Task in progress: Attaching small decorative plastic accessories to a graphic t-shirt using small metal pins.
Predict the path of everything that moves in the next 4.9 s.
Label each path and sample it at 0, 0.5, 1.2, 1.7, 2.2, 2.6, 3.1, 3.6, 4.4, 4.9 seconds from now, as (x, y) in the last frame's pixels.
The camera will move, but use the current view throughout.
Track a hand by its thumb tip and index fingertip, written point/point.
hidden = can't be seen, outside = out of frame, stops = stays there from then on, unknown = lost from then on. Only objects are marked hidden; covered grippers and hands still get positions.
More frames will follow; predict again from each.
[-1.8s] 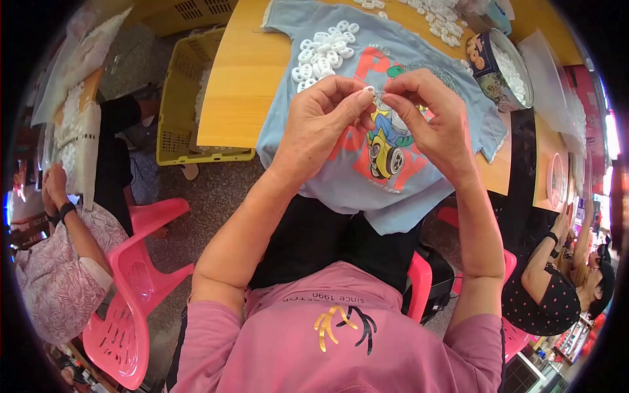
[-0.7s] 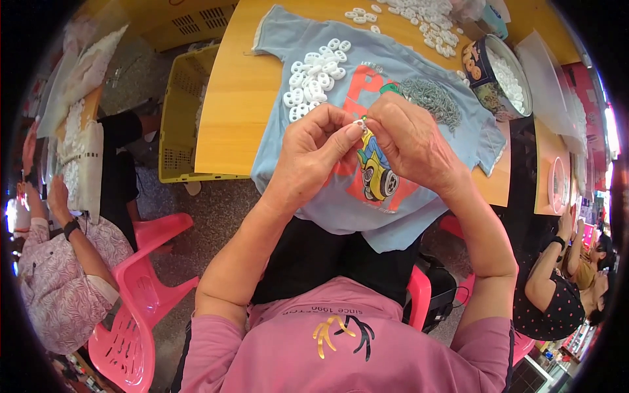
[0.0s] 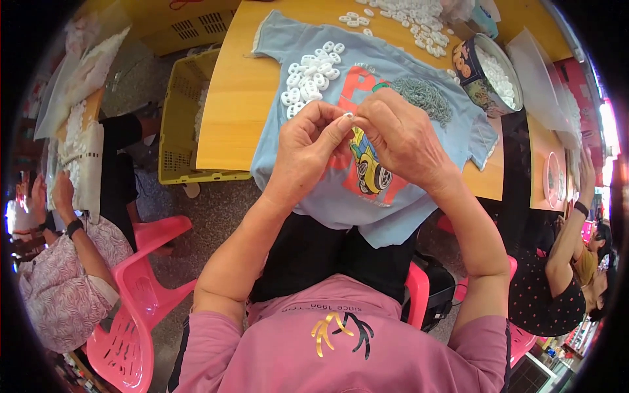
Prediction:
white oval plastic piece: (339, 48) (339, 48) (340, 49) (360, 70) (364, 105) (366, 99) (362, 97) (356, 100) (358, 106) (360, 105)
left hand: (347, 117)/(347, 122) (348, 119)/(348, 123) (349, 114)/(352, 119) (345, 112)/(348, 115) (339, 108)/(344, 102) (343, 112)/(348, 106) stops
right hand: (362, 119)/(368, 113) (355, 120)/(363, 116) (344, 48)/(342, 40) (367, 69)/(358, 67) (370, 103)/(362, 94) (376, 95)/(365, 82) (369, 101)/(367, 84) (367, 106)/(360, 90) stops

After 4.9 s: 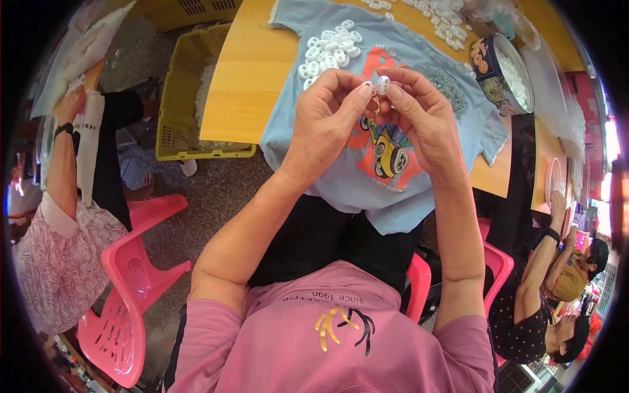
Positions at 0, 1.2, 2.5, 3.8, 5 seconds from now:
white oval plastic piece: (367, 85) (360, 79) (377, 110) hidden hidden
white oval plastic piece: (382, 84) (367, 76) hidden hidden hidden
left hand: (367, 86)/(369, 88) (360, 81)/(360, 86) (385, 120)/(406, 118) (373, 104)/(383, 100) (378, 121)/(383, 113)
right hand: (393, 87)/(380, 72) (375, 82)/(368, 65) (399, 119)/(405, 70) (402, 96)/(403, 88) (395, 28)/(396, 21)

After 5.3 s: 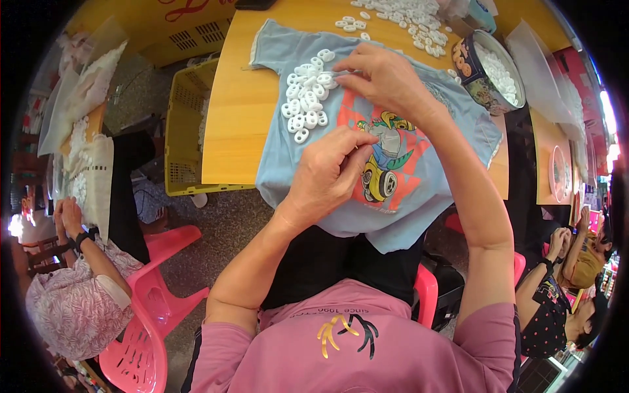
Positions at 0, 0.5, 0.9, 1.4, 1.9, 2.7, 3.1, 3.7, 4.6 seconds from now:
small bunch of white oval plastic pieces: (350, 24) (350, 24) (350, 24) (350, 24) (350, 24) (350, 24) (350, 24) (328, 30) (328, 31)
left hand: (366, 153)/(370, 143) (368, 156)/(372, 146) (369, 156)/(371, 147) (372, 160)/(374, 148) (371, 162)/(376, 150) (356, 153)/(367, 135) (349, 22)/(351, 18) (319, 21)/(320, 17) (329, 51)/(335, 17)
right hand: (345, 76)/(344, 67) (343, 95)/(336, 84) (333, 76)/(332, 70) (326, 75)/(326, 67) (316, 70)/(313, 62) (447, 91)/(446, 83) (455, 95)/(455, 88) (455, 97)/(456, 88) (351, 41)/(351, 37)

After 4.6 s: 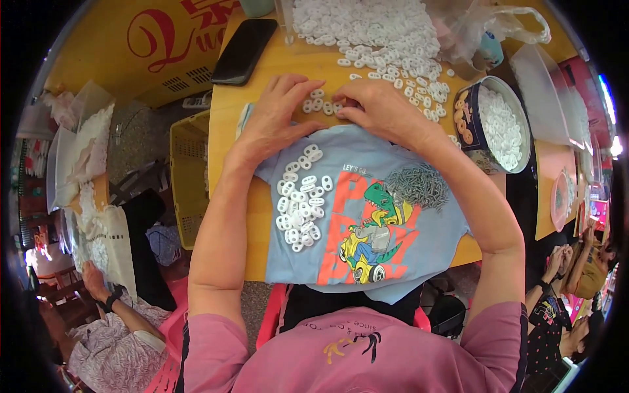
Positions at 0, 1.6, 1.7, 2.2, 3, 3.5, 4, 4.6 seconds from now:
small white two-hole plastic piece: (338, 106) (362, 212) (361, 212) (360, 209) (357, 204) (350, 201) stops
small bunch of white oval plastic pieces: (316, 102) (309, 104) stops
left hand: (319, 126)/(322, 84) (327, 108)/(325, 95) (324, 106)/(321, 94) (316, 106)/(315, 97) (316, 106)/(317, 96) (316, 107)/(313, 97) stops
right hand: (342, 112)/(342, 103) (373, 211)/(371, 204) (373, 211)/(370, 203) (359, 245)/(352, 237) (371, 205)/(369, 198) (382, 223)/(387, 215) (392, 194)/(393, 183) (402, 87)/(407, 85)

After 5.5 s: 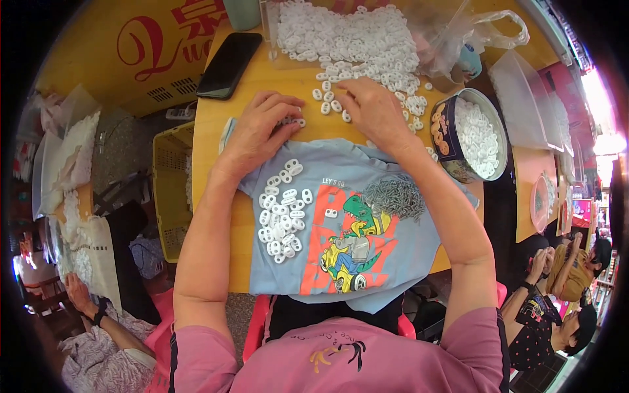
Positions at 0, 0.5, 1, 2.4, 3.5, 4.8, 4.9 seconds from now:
right hand: (343, 96)/(343, 84) (357, 88)/(349, 78) (338, 80)/(340, 73) (353, 89)/(351, 80) (342, 87)/(339, 77) (343, 70)/(345, 68) (341, 70)/(343, 68)

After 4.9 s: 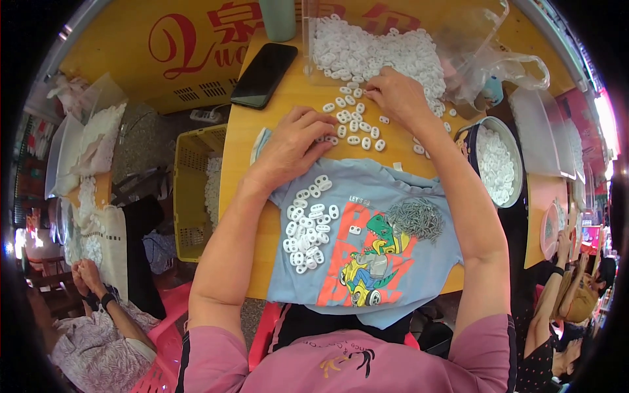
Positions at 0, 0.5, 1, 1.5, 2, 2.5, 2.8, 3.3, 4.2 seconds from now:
right hand: (371, 91)/(373, 89) (387, 147)/(392, 143) (389, 225)/(389, 216) (297, 94)/(301, 88) (269, 111)/(282, 99) (280, 98)/(287, 94) (291, 93)/(301, 86) (410, 203)/(413, 198) (384, 119)/(387, 112)

